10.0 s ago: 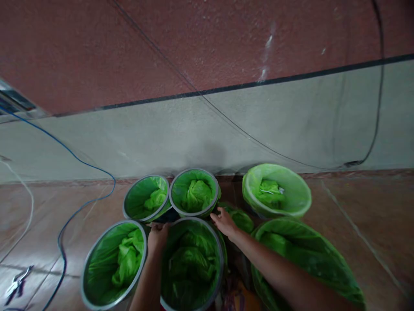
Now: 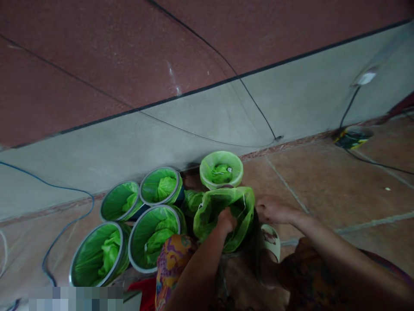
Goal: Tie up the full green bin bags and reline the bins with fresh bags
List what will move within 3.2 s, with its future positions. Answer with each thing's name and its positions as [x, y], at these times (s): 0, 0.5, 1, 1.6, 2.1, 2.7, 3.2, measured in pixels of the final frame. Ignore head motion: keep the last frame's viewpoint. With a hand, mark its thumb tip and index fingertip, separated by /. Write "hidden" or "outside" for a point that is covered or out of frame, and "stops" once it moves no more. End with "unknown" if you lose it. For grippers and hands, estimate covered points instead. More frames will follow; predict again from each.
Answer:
green mesh bag with white drawstring: [221, 218] [220, 215] [223, 214] [225, 214] [236, 226] [231, 220] [231, 221]
right hand: [257, 209]/[260, 217] [237, 218]/[241, 230] [243, 212]/[250, 223] [252, 204]/[254, 211] [241, 179]/[232, 166] [224, 185]/[219, 182] [238, 171]/[237, 166]

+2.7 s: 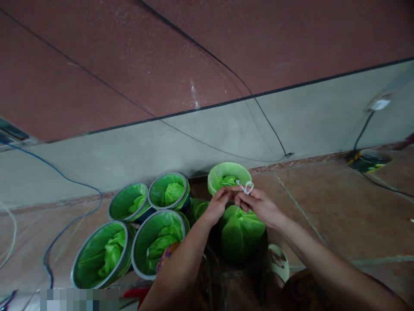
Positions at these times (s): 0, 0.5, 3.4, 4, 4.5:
left hand: [234, 194]/[237, 194] [237, 201]/[240, 208] [245, 199]/[245, 199] [233, 193]/[234, 196] [238, 196]/[240, 202]
right hand: [237, 194]/[231, 191] [252, 182]/[249, 178] [247, 199]/[244, 203] [258, 186]/[258, 191] [256, 183]/[252, 189]

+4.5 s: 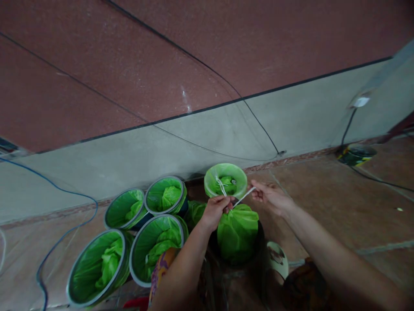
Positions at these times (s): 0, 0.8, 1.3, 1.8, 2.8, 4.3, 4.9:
left hand: [232, 197]/[235, 202] [245, 209]/[243, 220] [233, 206]/[233, 205] [237, 208]/[238, 203] [234, 201]/[233, 201] [237, 207]/[239, 213] [235, 213]/[236, 220]
right hand: [249, 183]/[246, 189] [234, 193]/[237, 203] [235, 208]/[237, 212] [234, 206]/[229, 206] [232, 202]/[232, 207] [243, 197]/[241, 203] [239, 202]/[238, 208]

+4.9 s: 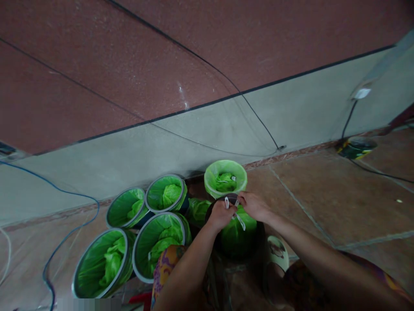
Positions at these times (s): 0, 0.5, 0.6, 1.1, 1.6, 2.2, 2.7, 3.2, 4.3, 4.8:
left hand: [235, 209]/[236, 216] [224, 198]/[228, 204] [224, 196]/[229, 204] [229, 190]/[236, 204] [225, 190]/[232, 201] [236, 207]/[235, 208] [231, 198]/[233, 195] [215, 194]/[215, 187] [235, 210]/[231, 219] [229, 202]/[232, 207]
right hand: [239, 198]/[238, 204] [231, 212]/[230, 210] [233, 215]/[230, 215] [252, 176]/[252, 176] [231, 204]/[229, 203] [249, 175]/[251, 177] [235, 205]/[232, 203] [237, 195]/[238, 197] [242, 190]/[239, 192] [238, 198]/[234, 197]

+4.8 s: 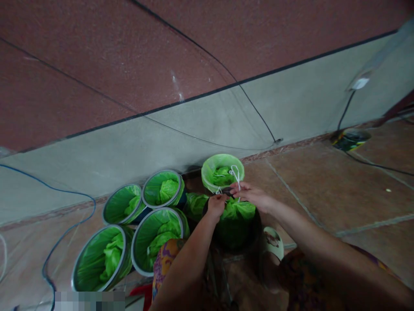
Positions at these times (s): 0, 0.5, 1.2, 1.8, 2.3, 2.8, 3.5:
green mesh bag with white drawstring: [235, 222] [232, 228] [233, 223] [234, 221] [233, 223] [231, 231] [230, 228]
left hand: [226, 196]/[229, 201] [223, 192]/[225, 202] [230, 211]/[229, 212] [218, 213]/[218, 205] [186, 221]/[186, 213] [201, 230]/[197, 222] [192, 222]/[189, 214]
right hand: [235, 192]/[231, 190] [234, 215]/[231, 213] [237, 210]/[243, 215] [243, 199]/[241, 199] [275, 199]/[272, 199] [252, 209]/[250, 204] unknown

